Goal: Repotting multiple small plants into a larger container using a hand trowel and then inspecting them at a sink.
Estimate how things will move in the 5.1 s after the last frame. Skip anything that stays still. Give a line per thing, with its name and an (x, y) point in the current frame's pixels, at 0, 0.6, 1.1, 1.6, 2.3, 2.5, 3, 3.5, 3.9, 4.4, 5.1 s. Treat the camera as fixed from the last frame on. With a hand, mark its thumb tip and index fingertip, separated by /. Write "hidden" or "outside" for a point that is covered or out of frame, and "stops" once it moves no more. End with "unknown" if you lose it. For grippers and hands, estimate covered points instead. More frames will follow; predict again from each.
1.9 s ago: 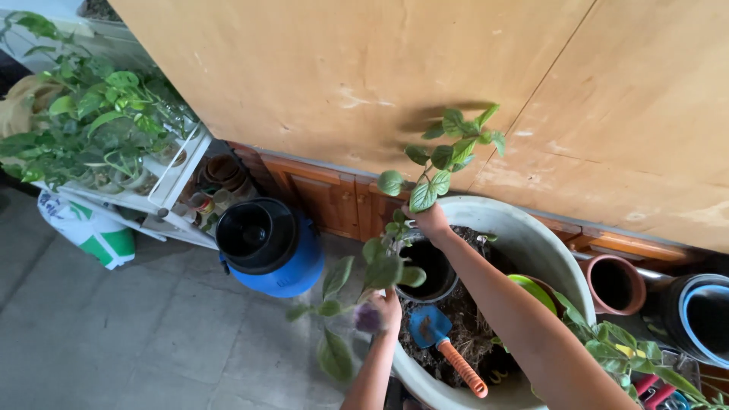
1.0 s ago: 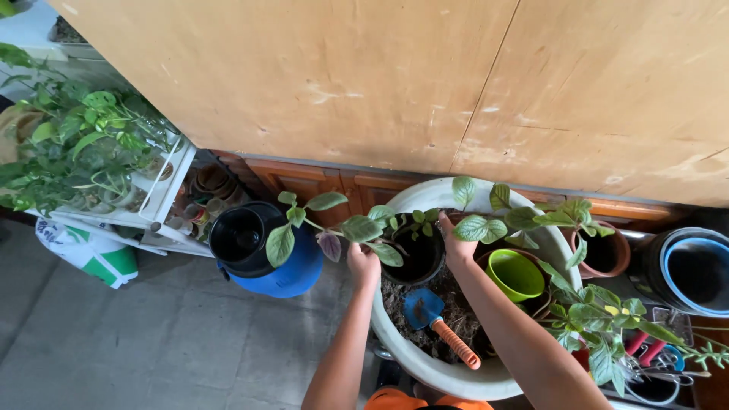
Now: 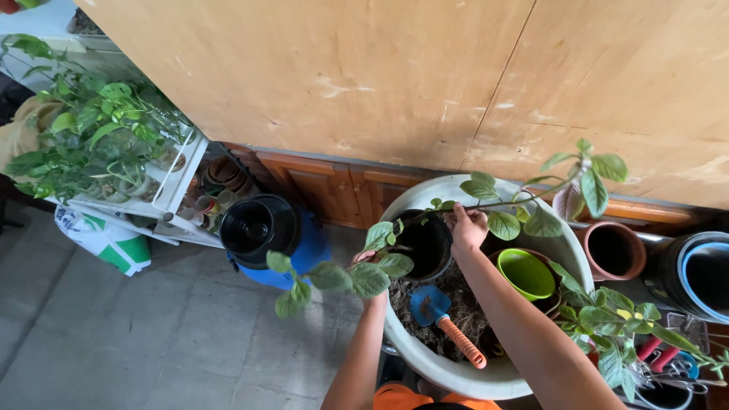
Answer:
slender plant with dark green leaves: (342, 271) (343, 270) (352, 224) (474, 132) (471, 166) (470, 166) (488, 168) stops
tall plant with purple-backed leaves: (530, 198) (521, 207) (597, 182) (624, 160) (541, 160) (536, 156) (574, 160) stops
bushy plant with broad green leaves: (600, 322) (600, 322) (600, 322) (600, 322) (600, 322) (600, 322) (600, 322) (600, 322) (606, 332) (584, 285) (599, 276)
left hand: (373, 269)/(370, 252) (375, 269)/(370, 251) (370, 247)/(367, 227) (437, 183)/(435, 161) (460, 220)/(463, 196) (457, 223)/(461, 200) (442, 283)/(443, 269) (479, 338)/(484, 329) (512, 355)/(517, 347) (527, 338)/(530, 328) (504, 329)/(499, 313)
right hand: (455, 200)/(464, 211) (458, 207)/(465, 209) (483, 189)/(493, 186) (540, 194)/(554, 177) (485, 235)/(490, 214) (486, 233)/(493, 209) (550, 307)/(553, 293) (633, 403)/outside (576, 342)/(582, 334) (568, 294)/(576, 296) (595, 279)/(592, 270)

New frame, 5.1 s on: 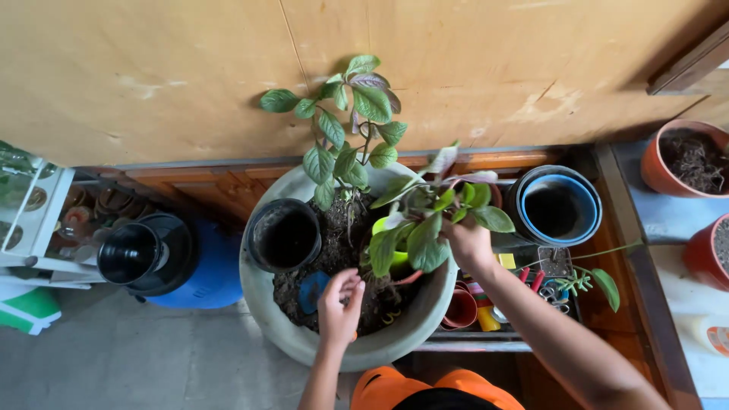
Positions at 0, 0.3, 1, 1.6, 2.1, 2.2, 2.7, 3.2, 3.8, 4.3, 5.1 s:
bushy plant with broad green leaves: (431, 214) (380, 230) (342, 192) (315, 149) (327, 151) (328, 158) (277, 194) (251, 197) (205, 81) (346, 90) (371, 133)
terracotta-coloured plastic pot: (478, 194) (478, 194) (478, 194) (478, 194) (478, 194) (478, 194) (473, 197) (475, 191) (437, 189) (393, 225) (405, 229)
left hand: (362, 283)/(358, 269) (366, 258)/(346, 208) (369, 232)/(360, 215) (361, 204)/(355, 197) (374, 220)/(366, 206) (365, 222)/(362, 210) (323, 231)/(320, 219) (305, 236)/(305, 224) (284, 157)/(281, 148) (353, 162)/(356, 158) (373, 180)/(369, 177)
right hand: (434, 219)/(434, 211) (402, 214)/(399, 191) (651, 279)/(630, 280) (496, 251)/(487, 220) (359, 256)/(367, 252) (360, 259)/(366, 252) (478, 206)/(478, 220) (483, 208)/(477, 212) (464, 200)/(462, 204) (417, 230)/(418, 239) (427, 238)/(428, 248)

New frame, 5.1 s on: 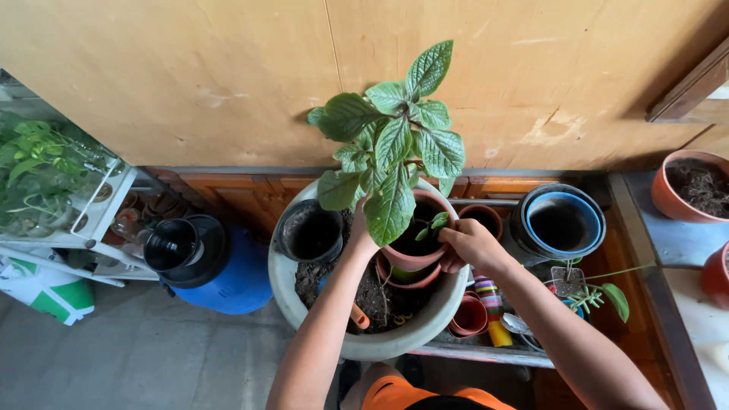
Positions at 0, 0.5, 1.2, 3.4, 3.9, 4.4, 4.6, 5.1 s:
tall plant with purple-backed leaves: (394, 105) (394, 105) (394, 105) (394, 105) (403, 102) (356, 74) (343, 51) (286, 52)
bushy plant with broad green leaves: (393, 148) (399, 158) (257, 122) (481, 177) stops
terracotta-coloured plastic pot: (418, 232) (413, 236) (396, 257) hidden hidden (545, 299) (539, 287) (462, 274)
left hand: (392, 184)/(389, 184) (397, 178)/(388, 175) (341, 188)/(331, 186) (392, 200)/(384, 199) (401, 209)/(388, 205) (374, 188)/(372, 180) (361, 166)/(359, 161) (341, 135)/(332, 128)
right hand: (438, 240)/(438, 250) (436, 242)/(434, 254) (419, 268)/(420, 280) unknown

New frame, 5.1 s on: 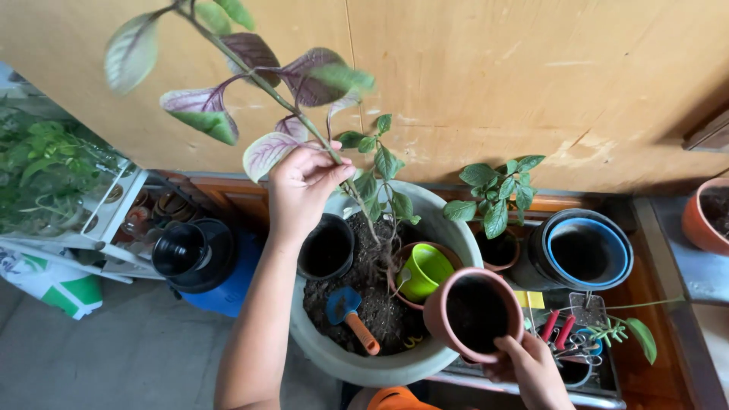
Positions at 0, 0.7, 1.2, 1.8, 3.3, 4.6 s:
tall plant with purple-backed leaves: (294, 112) (331, 118) (356, 144) (307, 148) (432, 180) (433, 182)
terracotta-coloured plastic pot: (475, 314) (377, 273) (355, 265) (350, 278) (525, 368) hidden
left hand: (351, 170)/(342, 163) (365, 185)/(350, 186) (328, 211)/(333, 201) (302, 211)/(306, 199) (419, 235)/(402, 214) unknown
right hand: (499, 339)/(498, 344) (396, 288)/(398, 292) (371, 277)/(374, 282) (369, 294)/(371, 298) (540, 403)/(534, 406) (497, 205)/(503, 204)

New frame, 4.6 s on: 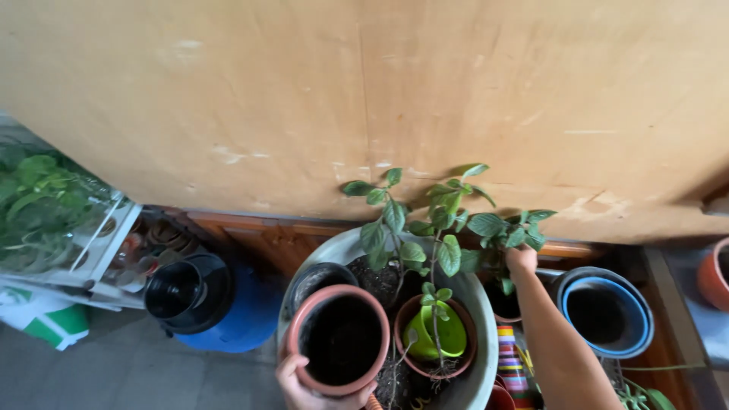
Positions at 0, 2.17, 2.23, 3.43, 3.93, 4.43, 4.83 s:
bushy plant with broad green leaves: (510, 233) (287, 203) (272, 198) (220, 204) (244, 203) (234, 198) (258, 203)
terracotta-coloured plastic pot: hidden (316, 300) (306, 297) (260, 308) (285, 306) (280, 303) (296, 302)
black plastic pot: (321, 285) hidden hidden (578, 297) (620, 304) (614, 306) (614, 306)
blue trowel with orange handle: (372, 402) (372, 402) (372, 402) (372, 402) (372, 402) (372, 402) (354, 374)

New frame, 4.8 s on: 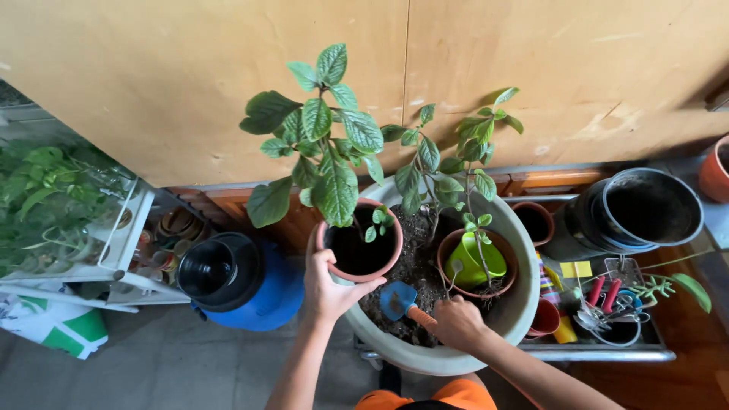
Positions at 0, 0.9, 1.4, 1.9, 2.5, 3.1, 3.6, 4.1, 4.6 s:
bushy plant with broad green leaves: (319, 142) (351, 192) (345, 186) (340, 189) (360, 206) (339, 195) (318, 173) (308, 161) (304, 149)
terracotta-coloured plastic pot: (359, 241) (383, 248) (376, 250) (375, 253) (381, 257) (371, 250) stops
blue trowel with orange handle: (411, 310) (405, 311) (407, 314) (407, 314) (407, 314) (406, 313) (407, 306) (422, 318) (407, 251)
left hand: (384, 280)/(335, 263) (393, 277)/(366, 266) (378, 274)/(359, 262) (365, 227)/(353, 220) (347, 218)/(354, 222) (343, 214)/(350, 219) (329, 207)/(336, 211) (326, 201)/(333, 205) (324, 199)/(330, 203)
right hand: (430, 328)/(442, 320) (415, 329)/(415, 324) (385, 256)/(402, 248) (386, 262)/(390, 249) (377, 258)/(385, 245) (416, 335)/(416, 327) (417, 322)/(415, 321) (435, 332)/(433, 331) (416, 258)/(430, 264)

